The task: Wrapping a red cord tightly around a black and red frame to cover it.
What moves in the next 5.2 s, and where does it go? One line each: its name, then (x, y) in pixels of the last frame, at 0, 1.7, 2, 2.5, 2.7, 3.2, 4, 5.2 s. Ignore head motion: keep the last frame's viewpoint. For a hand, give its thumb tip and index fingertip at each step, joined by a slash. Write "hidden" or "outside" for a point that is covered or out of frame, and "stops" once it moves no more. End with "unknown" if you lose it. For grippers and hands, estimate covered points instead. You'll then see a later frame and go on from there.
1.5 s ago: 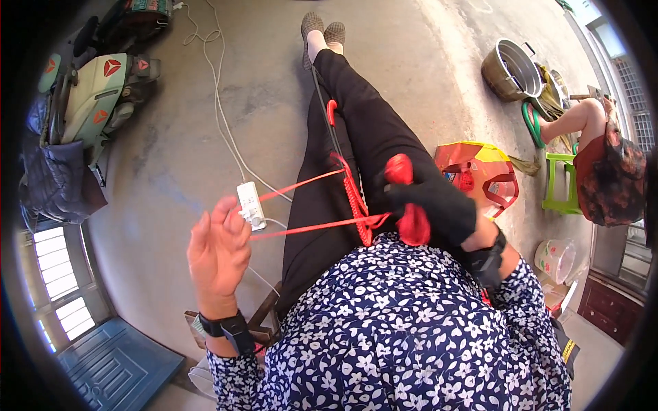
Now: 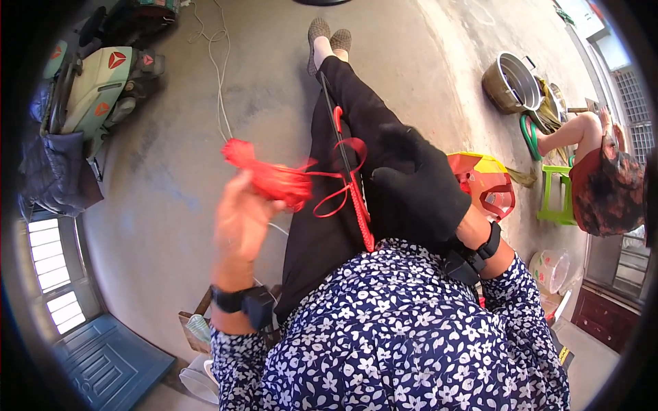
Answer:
red cord bundle: (271, 178) (344, 201) (479, 225) (372, 219) (357, 223) (352, 243) (407, 205) (328, 193)
black and red frame: (345, 170) (345, 170) (345, 170) (345, 171) (336, 175) (332, 174) (369, 168) (345, 174)
left hand: (252, 175)/(264, 161) (341, 211)/(343, 198) (341, 168)/(391, 158) (248, 234)/(264, 229) (259, 266)/(269, 264) (322, 189)/(328, 191) (272, 240)/(280, 237) (339, 205)/(336, 192)
right hand: (376, 180)/(377, 140) (378, 211)/(380, 198) (479, 164)/(463, 149) (355, 226)/(357, 216) (347, 248)/(350, 226) (349, 270)/(356, 237) (373, 226)/(372, 208) (364, 217)/(355, 188)

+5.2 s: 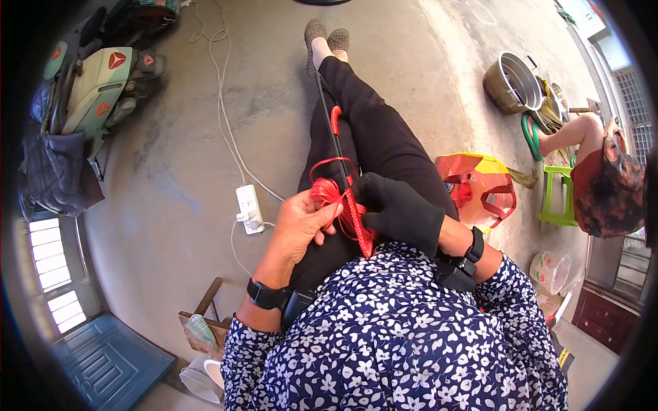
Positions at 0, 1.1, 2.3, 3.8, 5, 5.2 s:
red cord bundle: (328, 194) (323, 185) (473, 190) (385, 211) (340, 181) (323, 187)
black and red frame: (344, 175) (341, 171) (344, 159) (349, 169) (347, 156) (344, 170)
left hand: (339, 206)/(336, 193) (348, 204)/(326, 176) (332, 187)/(368, 164) (341, 210)/(343, 196) (355, 197)/(337, 171) (347, 200)/(326, 178)
right hand: (364, 218)/(355, 189) (405, 205)/(399, 189) (491, 141)/(467, 130) (391, 207)/(387, 195) (394, 176)/(389, 175) (399, 176)/(393, 168)

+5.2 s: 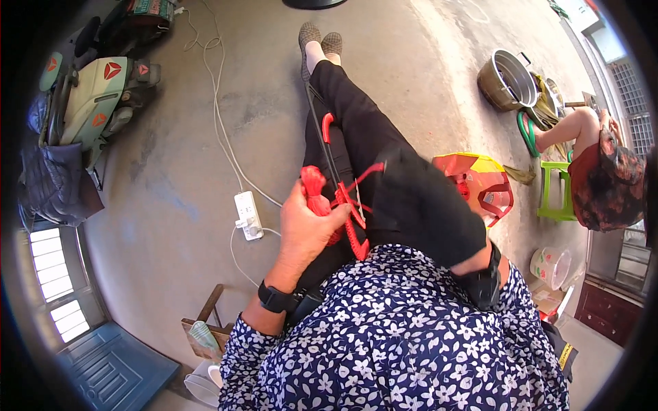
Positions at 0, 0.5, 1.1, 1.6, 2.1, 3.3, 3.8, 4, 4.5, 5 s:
red cord bundle: (317, 193) (309, 193) (389, 162) (495, 161) (429, 186) (423, 187) (442, 194) (445, 188) (463, 183) (434, 195)
black and red frame: (337, 175) (343, 175) (343, 173) (341, 171) (343, 168) (360, 173) (403, 146) (354, 158) (368, 194) (310, 199)
left hand: (342, 205)/(320, 184) (296, 205)/(295, 187) (317, 197)/(314, 183) (339, 180)/(356, 180) (336, 178)/(353, 175) (357, 208)/(363, 192) (397, 254)/(397, 227) (393, 226)/(385, 218) (388, 208)/(383, 219) (388, 205)/(388, 211)
right hand: (391, 181)/(384, 173) (361, 201)/(361, 191) (412, 155)/(404, 148) (516, 131)/(503, 127) (418, 190)/(420, 182) (421, 190)/(422, 181) (439, 194)/(441, 185) (442, 189)/(443, 180) (450, 188)/(455, 181) (416, 197)/(411, 197)

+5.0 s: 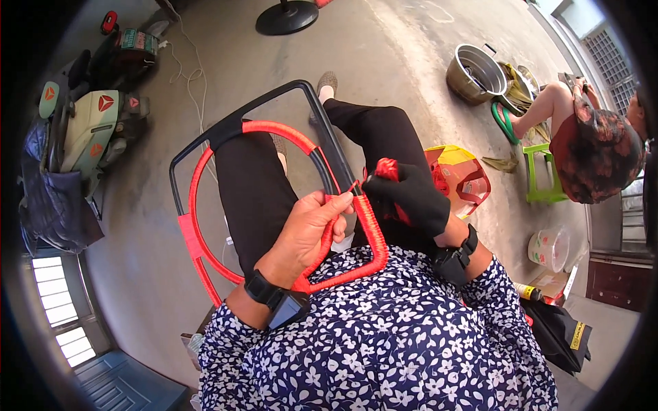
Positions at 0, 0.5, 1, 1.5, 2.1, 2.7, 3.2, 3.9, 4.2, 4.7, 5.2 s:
red cord bundle: (390, 180) (392, 182) (400, 205) (422, 191) (407, 216) (324, 236) (349, 203) (492, 175) (397, 199) (389, 198) (380, 210)
black and red frame: (272, 195) (268, 203) (263, 207) (263, 209) (269, 209) (267, 206) (266, 206) (266, 206) (269, 206) (264, 206) (277, 204)
left hand: (345, 194)/(347, 201) (341, 204)/(340, 209) (338, 220)/(334, 214) (332, 210)/(335, 216) (333, 204)/(338, 212) (316, 187)/(341, 204) (308, 185)/(327, 185) (333, 204)/(339, 210) (324, 195)/(335, 197) (333, 199)/(334, 204) (330, 207)/(327, 213)
right hand: (371, 184)/(369, 185) (372, 169)/(367, 174) (384, 186)/(376, 194) (423, 165)/(412, 167) (420, 224)/(417, 204) (357, 199)/(353, 164) (350, 228)/(335, 200) (504, 149)/(498, 148) (388, 186)/(379, 176) (389, 157)/(382, 166) (370, 167)/(362, 187)

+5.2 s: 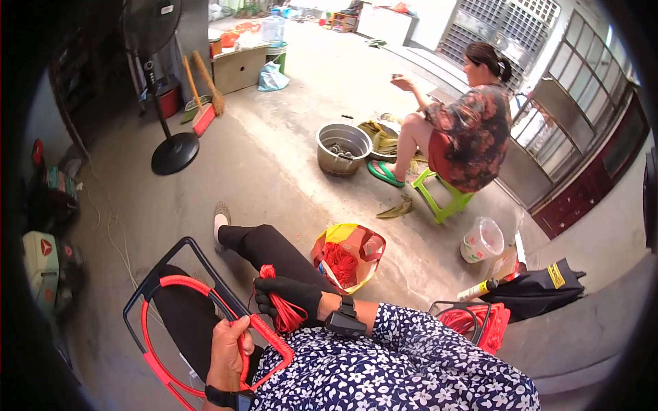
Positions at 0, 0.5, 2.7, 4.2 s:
red cord bundle: (281, 303) (267, 261) (292, 278) (276, 305)
right hand: (258, 275)/(260, 292) (273, 259)/(272, 250) (278, 277)/(278, 279) (282, 312)/(271, 294)

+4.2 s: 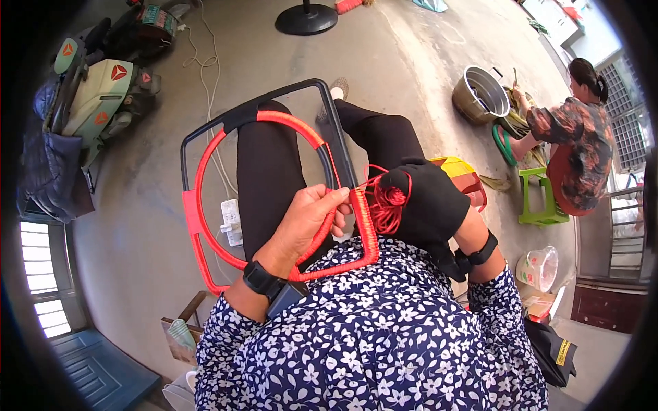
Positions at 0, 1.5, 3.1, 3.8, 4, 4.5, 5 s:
red cord bundle: (386, 202) (372, 218) (317, 181) (494, 163) (456, 181) (386, 176) (419, 204)
black and red frame: (276, 187) (273, 195) (268, 184) (268, 184) (266, 183) (263, 187) (290, 169)
left hand: (341, 187)/(345, 202) (340, 201)/(338, 206) (340, 210)/(337, 177) (335, 191)/(336, 198) (338, 187)/(336, 194) (343, 192)/(338, 195) (352, 176)/(350, 188)
right hand: (387, 214)/(388, 189) (352, 196)/(349, 206) (354, 218)/(348, 215) (502, 137)/(493, 125) (465, 151)/(452, 143) (363, 172)/(358, 185) (404, 195)/(396, 204)

